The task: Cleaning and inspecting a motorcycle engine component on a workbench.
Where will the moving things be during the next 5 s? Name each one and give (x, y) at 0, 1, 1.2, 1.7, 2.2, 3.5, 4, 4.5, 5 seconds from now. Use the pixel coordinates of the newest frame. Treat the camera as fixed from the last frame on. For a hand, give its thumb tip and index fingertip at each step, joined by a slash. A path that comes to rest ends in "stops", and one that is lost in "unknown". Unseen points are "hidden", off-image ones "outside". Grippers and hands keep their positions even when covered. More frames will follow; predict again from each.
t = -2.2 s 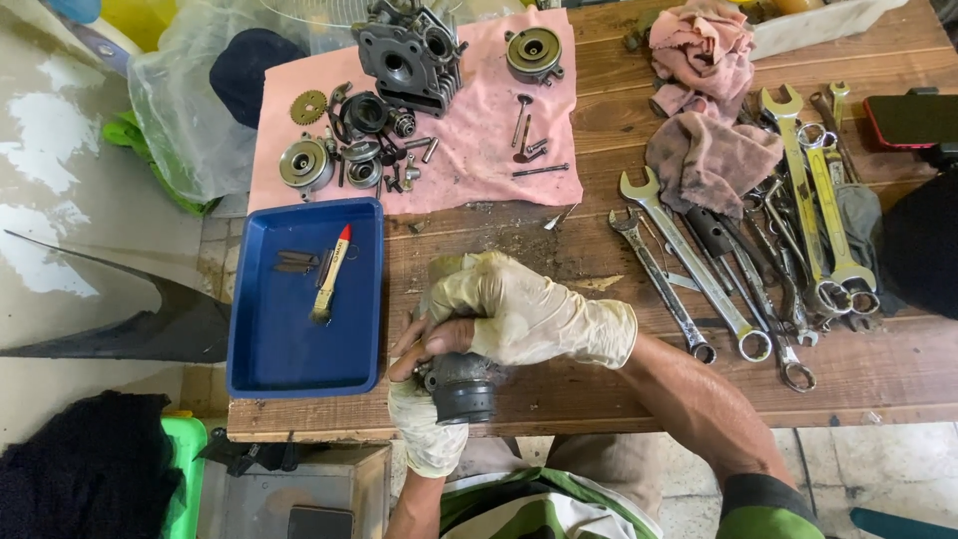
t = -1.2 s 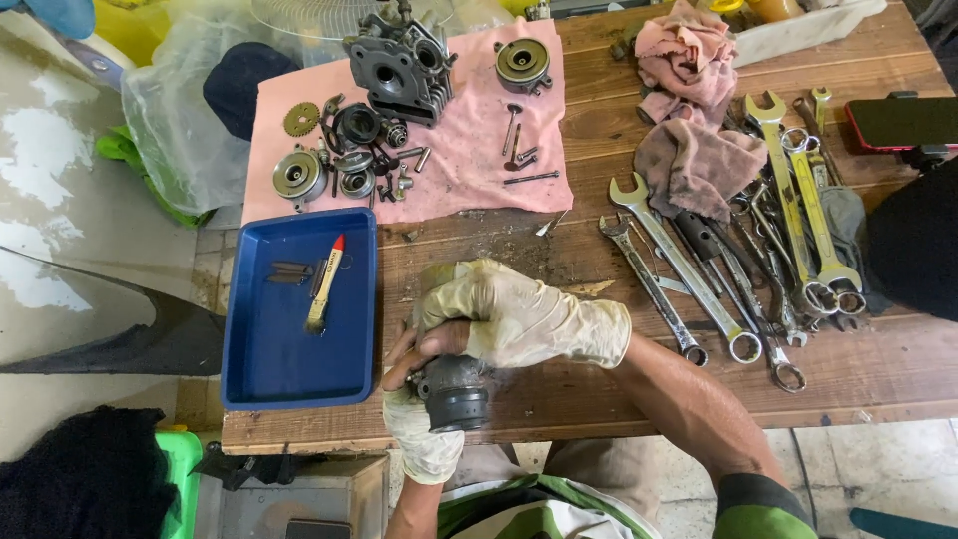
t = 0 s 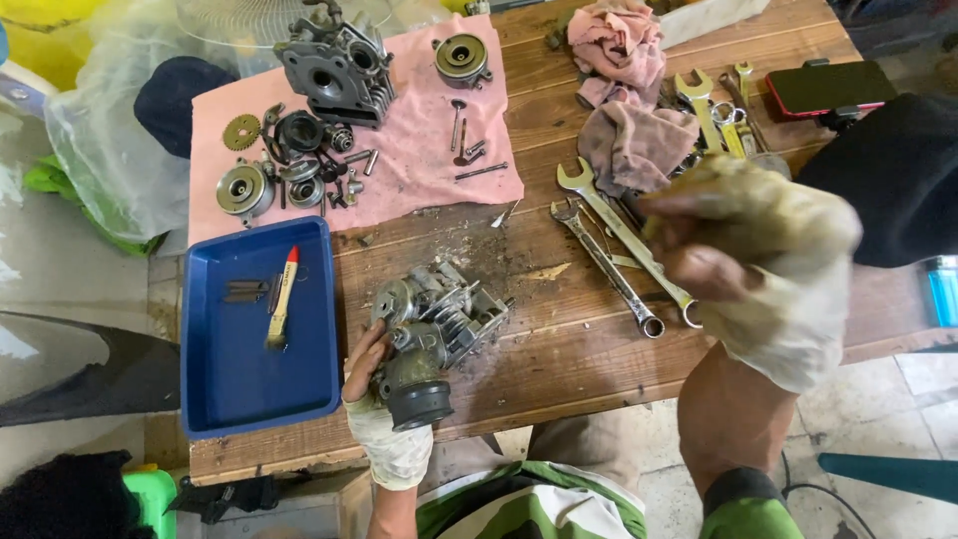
large silver combination wrench: (632, 243) (632, 243) (631, 239) (628, 244) (604, 232) (583, 272) stops
left hand: (428, 365)/(378, 349) (450, 369)/(396, 350) (450, 369)/(396, 349) (448, 368)/(395, 350) (445, 367)/(397, 347) (424, 355)/(387, 344) (429, 355)/(382, 335) (434, 348)/(405, 330) (440, 348)/(395, 338)
right hand: (667, 234)/(664, 206) (650, 287)/(658, 252) (643, 281)/(655, 254) (647, 289)/(640, 247) (614, 226)/(621, 232) (585, 196)/(586, 186) (443, 277)/(386, 289) (398, 295)/(409, 292) (476, 314)/(415, 293)

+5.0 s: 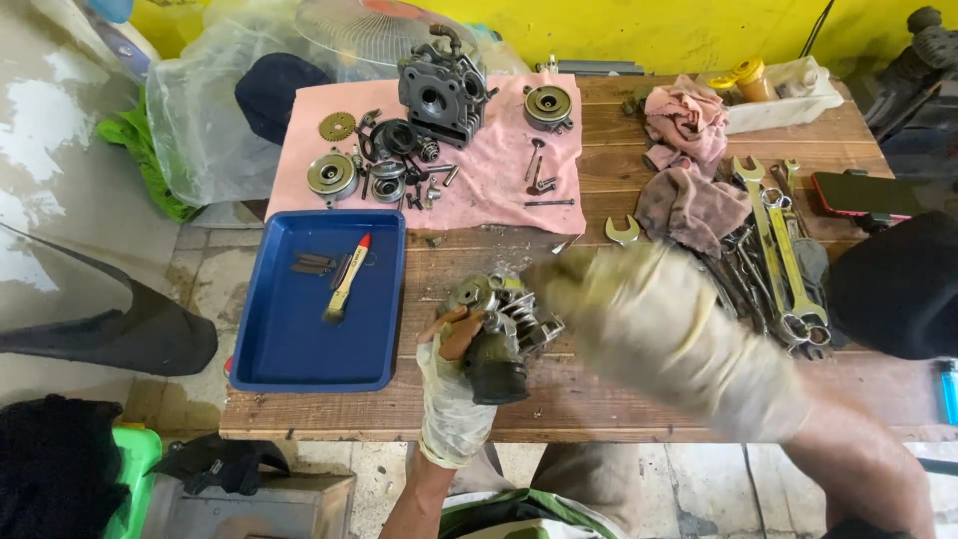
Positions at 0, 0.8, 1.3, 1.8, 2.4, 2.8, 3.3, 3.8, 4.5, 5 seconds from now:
grey cylinder head with black intake pipe: (500, 332) (499, 334) (501, 331) (499, 340) (492, 331) (503, 326) (506, 328) (514, 309) (524, 310) (524, 305)
small silver combination wrench: (512, 281) (489, 306) (504, 285) (490, 310) (498, 317) (544, 305) (574, 312) (531, 236) (565, 260) (590, 278)
left hand: (505, 343)/(477, 321) (496, 338)/(474, 319) (507, 346)/(475, 318) (475, 333)/(471, 324) (499, 341)/(477, 314) (514, 362)/(480, 312) (529, 356)/(516, 301) (550, 344)/(499, 290) (525, 322)/(517, 264) (527, 309)/(502, 260)
right hand: (572, 306)/(523, 278) (553, 202)/(524, 203) (554, 278)/(510, 262) (531, 199)/(513, 222) (544, 313)/(529, 291) (566, 321)/(547, 293) (539, 336)/(538, 319) (519, 264)/(514, 269) (564, 293)/(552, 276) (566, 204)/(565, 201)

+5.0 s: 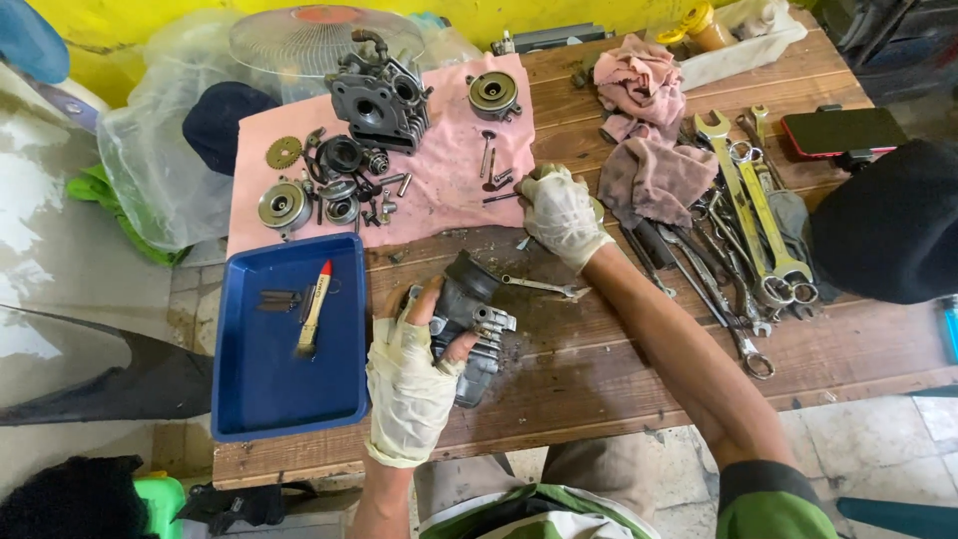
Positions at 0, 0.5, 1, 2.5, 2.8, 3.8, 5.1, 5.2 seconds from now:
thin dark screwdriver bit: (504, 196) (525, 185) (538, 279) hidden hidden hidden hidden hidden
left hand: (474, 331)/(437, 286) (459, 331)/(435, 291) (451, 323)/(432, 288) stops
right hand: (521, 198)/(521, 195) (547, 186)/(545, 183) (557, 278)/(573, 265) (480, 307)/(471, 281) (479, 317)/(473, 283) (492, 299)/(493, 301) stops

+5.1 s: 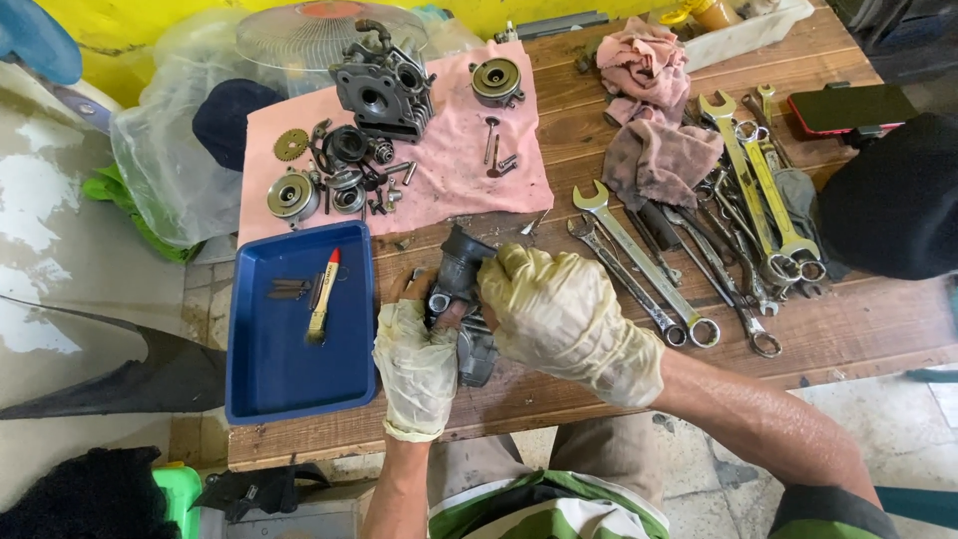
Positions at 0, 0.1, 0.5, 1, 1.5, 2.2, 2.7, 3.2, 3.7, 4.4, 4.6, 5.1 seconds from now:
right hand: (483, 276)/(501, 275) (490, 274)/(501, 274) (489, 280)/(498, 279) (484, 283)/(499, 271) (480, 293)/(497, 282) (497, 293)/(497, 269) (487, 291)/(499, 280) (482, 281)/(498, 278) (485, 281)/(497, 274) (487, 283)/(498, 276) (484, 285)/(494, 273) (496, 290)/(495, 265)

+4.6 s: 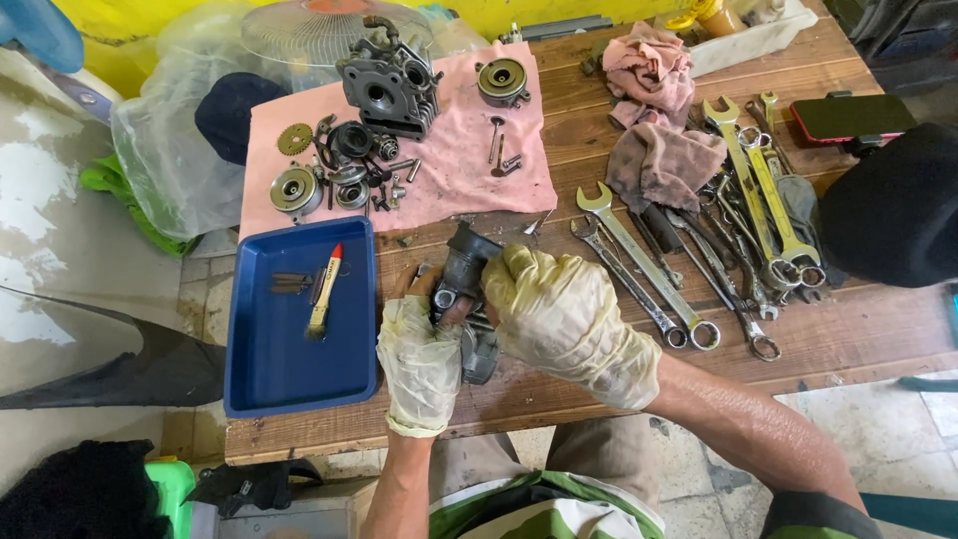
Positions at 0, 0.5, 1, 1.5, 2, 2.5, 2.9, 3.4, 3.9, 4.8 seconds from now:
small silver combination wrench: hidden hidden hidden (536, 266) (535, 271) (525, 278) (520, 267) (520, 279) (536, 292) (513, 274)
left hand: (464, 298)/(440, 266) (465, 299)/(440, 267) (466, 297)/(442, 268) (482, 301)/(438, 264) (509, 309)/(445, 238) (514, 302)/(457, 247) stops
right hand: (490, 283)/(500, 271) (502, 288)/(502, 263) (502, 299)/(497, 264) (556, 271)/(549, 254) (558, 271)/(552, 257) (545, 266)/(521, 265) (534, 255)/(522, 260) (541, 285)/(517, 293) (562, 297)/(550, 299) (527, 275)/(515, 276)

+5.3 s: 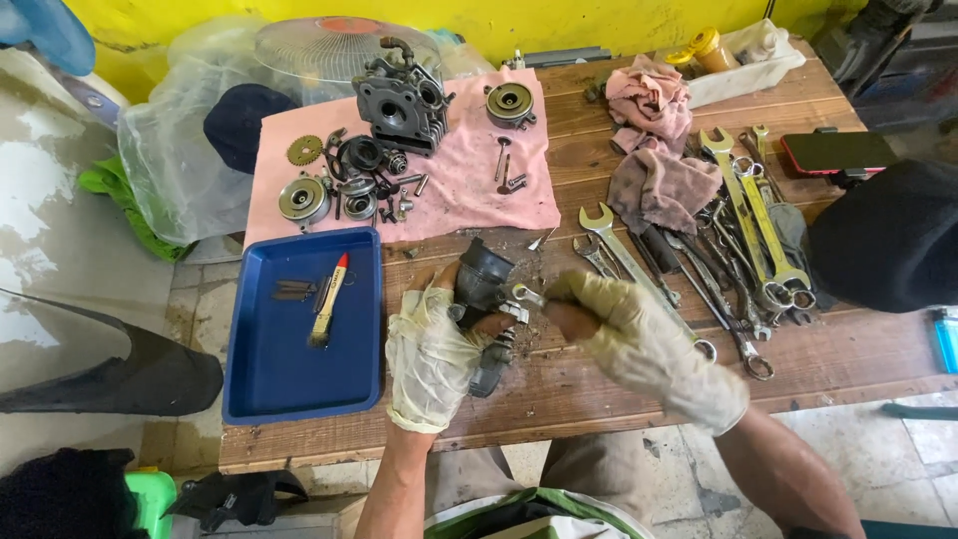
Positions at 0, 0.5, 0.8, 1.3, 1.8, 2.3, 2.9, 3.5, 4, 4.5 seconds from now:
small silver combination wrench: (540, 301) (522, 289) (525, 291) (540, 300) (519, 282) (536, 296) (516, 287) (514, 301) (520, 285) (516, 289)
right hand: (553, 313)/(540, 322) (537, 289)/(537, 288) (535, 292)/(542, 308) (559, 305)/(551, 307) (534, 280)/(522, 277) (549, 313)/(530, 317) (551, 276)/(519, 277) (529, 312)/(515, 306) (542, 285)/(537, 287) (548, 299)/(543, 311)

